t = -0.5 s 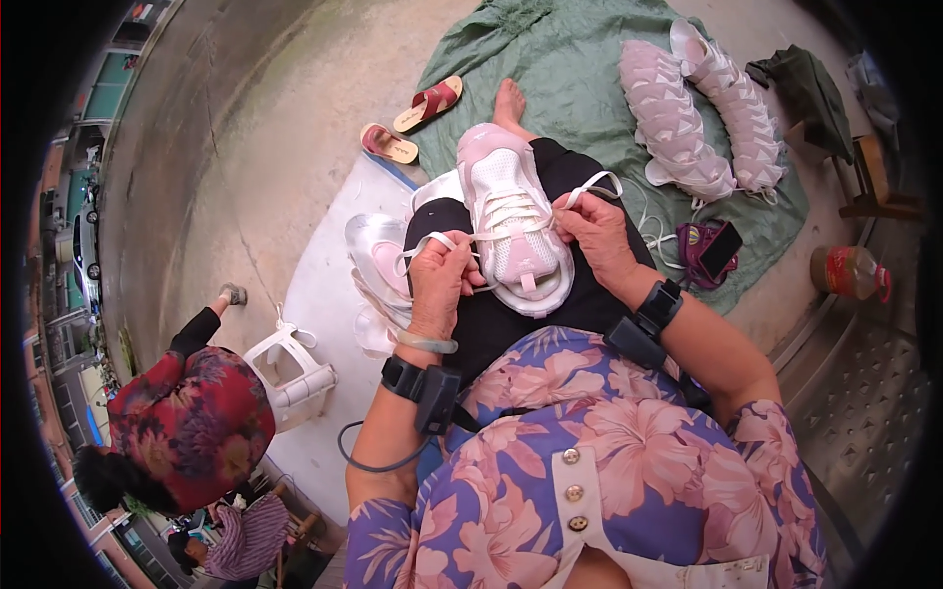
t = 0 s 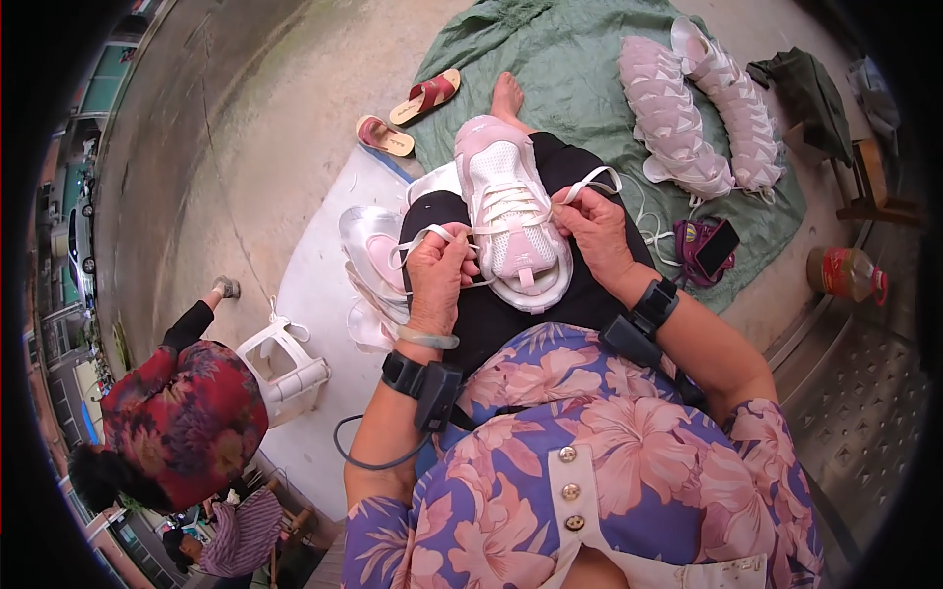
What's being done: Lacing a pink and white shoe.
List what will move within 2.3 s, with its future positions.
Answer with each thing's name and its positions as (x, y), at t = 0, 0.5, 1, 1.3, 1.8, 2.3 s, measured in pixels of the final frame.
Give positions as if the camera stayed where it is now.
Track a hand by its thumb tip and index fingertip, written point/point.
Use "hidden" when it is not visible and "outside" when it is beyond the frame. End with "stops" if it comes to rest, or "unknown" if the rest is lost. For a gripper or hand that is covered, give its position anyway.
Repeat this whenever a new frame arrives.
white shoelace: (513, 222) (512, 222) (515, 221) (513, 223) (499, 225) (489, 227)
left hand: (463, 233)/(468, 230) (463, 231)/(466, 222) (469, 229)/(466, 210) (468, 226)/(463, 206) (476, 231)/(464, 229) (495, 264)/(475, 236)
right hand: (555, 208)/(554, 203) (557, 213)/(555, 208) (557, 221)/(562, 212) (558, 231)/(572, 227) (514, 259)/(507, 253) (506, 247)/(501, 233)

